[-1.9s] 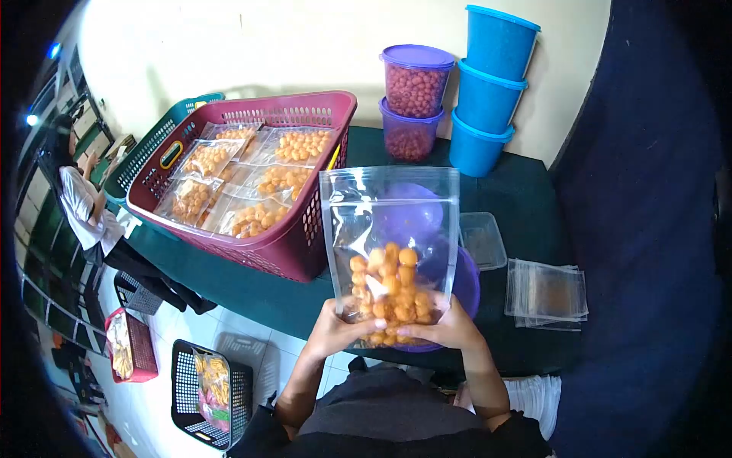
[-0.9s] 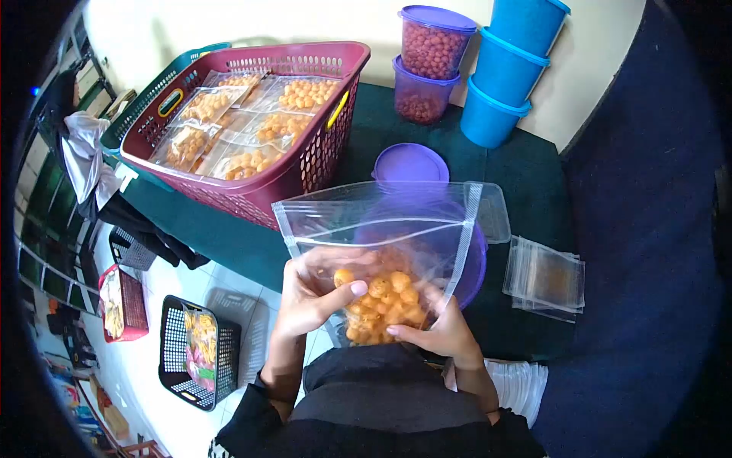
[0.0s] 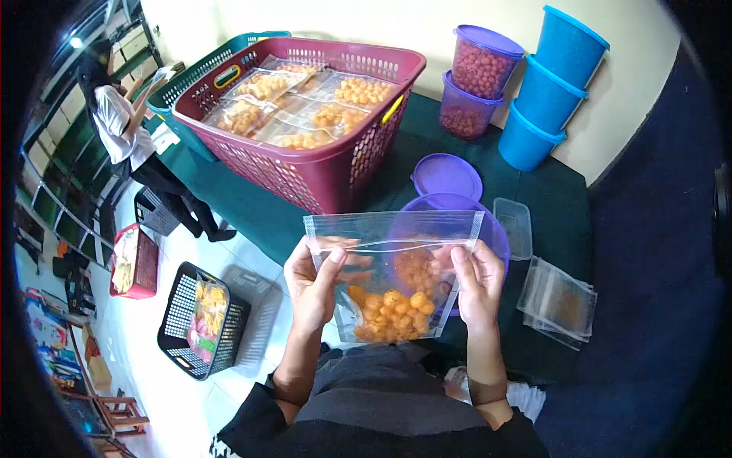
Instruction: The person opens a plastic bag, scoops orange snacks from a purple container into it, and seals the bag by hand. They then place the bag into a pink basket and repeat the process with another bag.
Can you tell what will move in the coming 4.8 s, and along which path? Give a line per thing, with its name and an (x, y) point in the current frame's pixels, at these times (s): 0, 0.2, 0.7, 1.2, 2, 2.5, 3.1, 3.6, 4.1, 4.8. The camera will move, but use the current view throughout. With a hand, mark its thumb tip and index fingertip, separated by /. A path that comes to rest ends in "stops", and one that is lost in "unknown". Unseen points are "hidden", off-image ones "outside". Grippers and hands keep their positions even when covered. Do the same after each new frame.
clear zip bag filled with orange snacks: (392, 278) (338, 275) (228, 283) (207, 303) (226, 316) (262, 322) (306, 308) (342, 304) (327, 293) (245, 240)
left hand: (335, 250)/(343, 245) (282, 247)/(292, 247) (201, 261)/(209, 260) (195, 298)/(197, 291) (189, 340)/(229, 313) (210, 363)/(265, 328) (305, 321)/(299, 298) (331, 298)/(327, 292) (317, 283)/(298, 282) (223, 249)/(195, 232)
right hand: (454, 251)/(446, 241) (401, 241)/(393, 239) (270, 271)/(269, 265) (228, 308)/(227, 301) (242, 318)/(258, 296) (276, 320)/(281, 294) (316, 303)/(311, 286) (344, 294)/(346, 284) (336, 288)/(340, 282) (272, 221)/(298, 210)

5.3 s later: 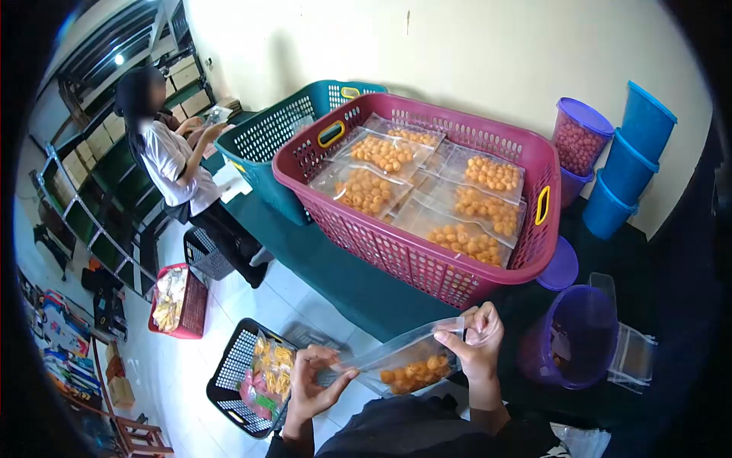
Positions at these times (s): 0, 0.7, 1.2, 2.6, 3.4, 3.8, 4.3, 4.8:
clear zip bag filled with orange snacks: (403, 360) (383, 333) (385, 325) (467, 124) (455, 230) (458, 238) (456, 236) (457, 226)
left hand: (355, 373)/(330, 354) (342, 331)/(329, 318) (345, 323)/(341, 315) (292, 250)/(305, 240) (294, 261)/(303, 255) (301, 269)/(313, 260) (304, 272)/(315, 253) (295, 250)/(285, 231)
right hand: (440, 334)/(475, 325) (423, 321)/(453, 306) (428, 318)/(465, 300) (505, 132)/(503, 123) (471, 196)/(473, 207) (476, 208)/(479, 216) (472, 205)/(476, 206) (458, 195)/(464, 191)

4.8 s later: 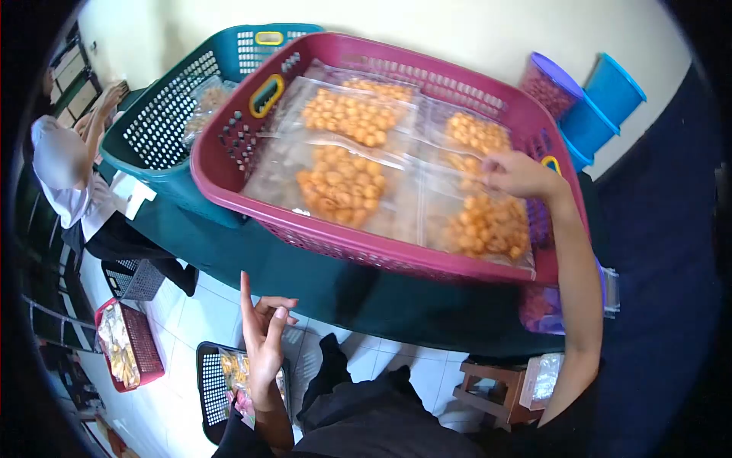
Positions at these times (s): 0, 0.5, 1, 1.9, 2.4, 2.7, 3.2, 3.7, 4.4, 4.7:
clear plastic zip bag: hidden hidden (602, 289) (602, 289) (601, 287) (601, 287) (633, 279) (566, 311) (540, 329) (560, 322)
left hand: (282, 307)/(246, 274) (517, 378)/(513, 347) (571, 368)/(569, 361) (561, 351)/(554, 344) (566, 363)/(554, 361) (565, 367)/(553, 365) (562, 376)/(551, 368) (551, 380)/(534, 345) (515, 377)/(515, 376) (535, 379)/(533, 379)
right hand: (488, 181)/(488, 173) (591, 375)/(590, 360) (555, 385)/(552, 379) (607, 312)/(612, 308) (599, 296)/(603, 288) (601, 297)/(604, 288) (639, 296)/(642, 289) (594, 306)/(597, 293) (569, 319)/(567, 309) (575, 324)/(576, 316)

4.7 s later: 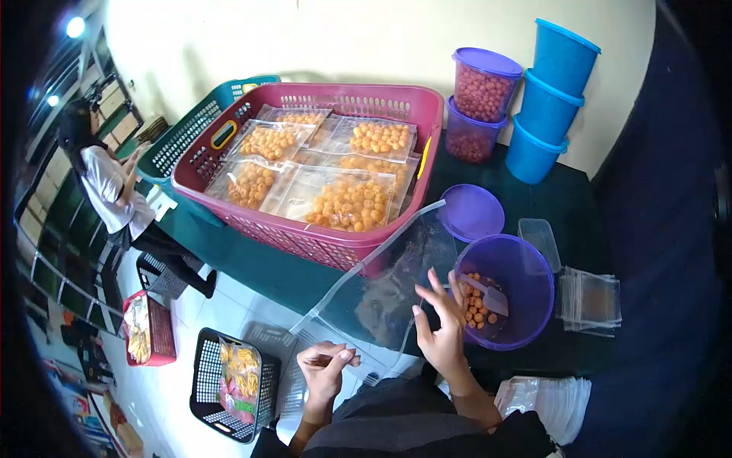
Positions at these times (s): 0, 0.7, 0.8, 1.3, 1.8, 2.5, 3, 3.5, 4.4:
clear plastic zip bag: (383, 295) (414, 293) (417, 295) (432, 306) (430, 328) (407, 336) (397, 332) (372, 355) (423, 362)
left hand: (345, 353)/(344, 353) (418, 380)/(400, 355) (427, 380)/(408, 355) (430, 377)/(425, 355) (422, 370)/(419, 356) (379, 360)/(374, 365) (407, 394)/(362, 324) (401, 391)/(375, 345) (407, 372)/(415, 345)
right hand: (420, 308)/(417, 296) (418, 389)/(402, 341) (427, 388)/(408, 343) (447, 368)/(436, 348) (435, 367)/(436, 359) (409, 348)/(415, 347) (392, 358)/(398, 356) (381, 381)/(382, 380) (411, 369)/(407, 375)

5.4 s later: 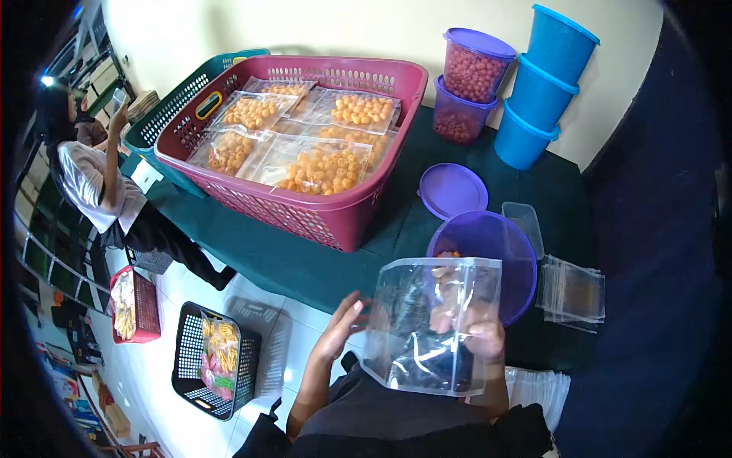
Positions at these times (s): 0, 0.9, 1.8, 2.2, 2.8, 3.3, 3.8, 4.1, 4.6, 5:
clear plastic zip bag: (435, 326) (394, 313) (427, 323) (390, 338) (367, 327) (373, 333) (384, 311) (407, 316) (396, 355) (426, 353)
small translucent plastic scoop: (472, 276) (472, 276) (472, 276) (472, 276) (472, 276) (472, 276) (472, 276) (453, 259) (476, 288) (478, 284)
left hand: (358, 304)/(355, 292) (427, 361)/(411, 276) (409, 356)/(414, 314) (364, 365)/(371, 326) (343, 366)/(346, 305) (361, 370)/(353, 304) (379, 351)/(374, 281) (405, 353)/(391, 293) (416, 383)/(374, 340) (445, 384)/(409, 337)
right hand: (474, 331)/(460, 338) (429, 326)/(428, 325) (491, 325)/(493, 301) (380, 385)/(387, 288) (383, 360)/(375, 295) (380, 363)/(385, 296) (503, 283)/(494, 268) (470, 271)/(463, 265) (463, 271)/(457, 265) (489, 286)/(491, 281)

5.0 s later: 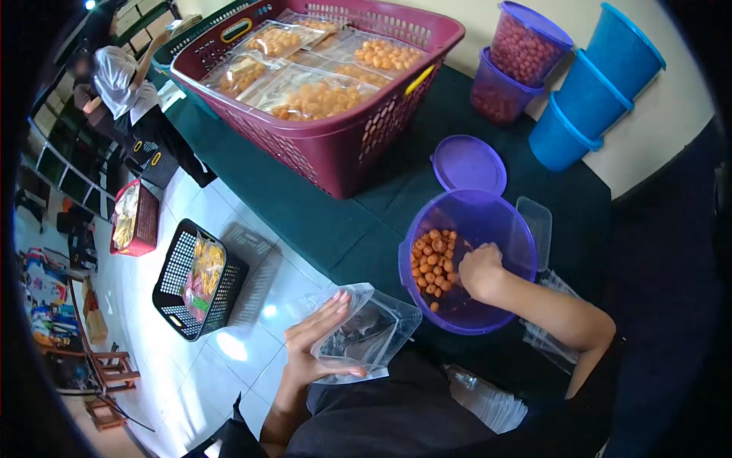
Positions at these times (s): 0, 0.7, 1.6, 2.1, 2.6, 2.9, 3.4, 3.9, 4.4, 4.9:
clear plastic zip bag: (360, 332) hidden (357, 307) (383, 275) (397, 288) (377, 278) (357, 292) (346, 267) (347, 261) (368, 278)
small translucent plastic scoop: (464, 275) (462, 238) (430, 275) (469, 268) (433, 264) (461, 228) (436, 234) (434, 289) (436, 292) (457, 245)
right hand: (473, 281)/(476, 276) (471, 245)/(472, 236) (453, 262)/(445, 262) (501, 256)/(490, 253) (480, 268)/(480, 248) (513, 245)/(520, 234) (457, 246)/(460, 233) (447, 277)/(443, 272) (461, 279)/(459, 278) (501, 235)/(501, 230)

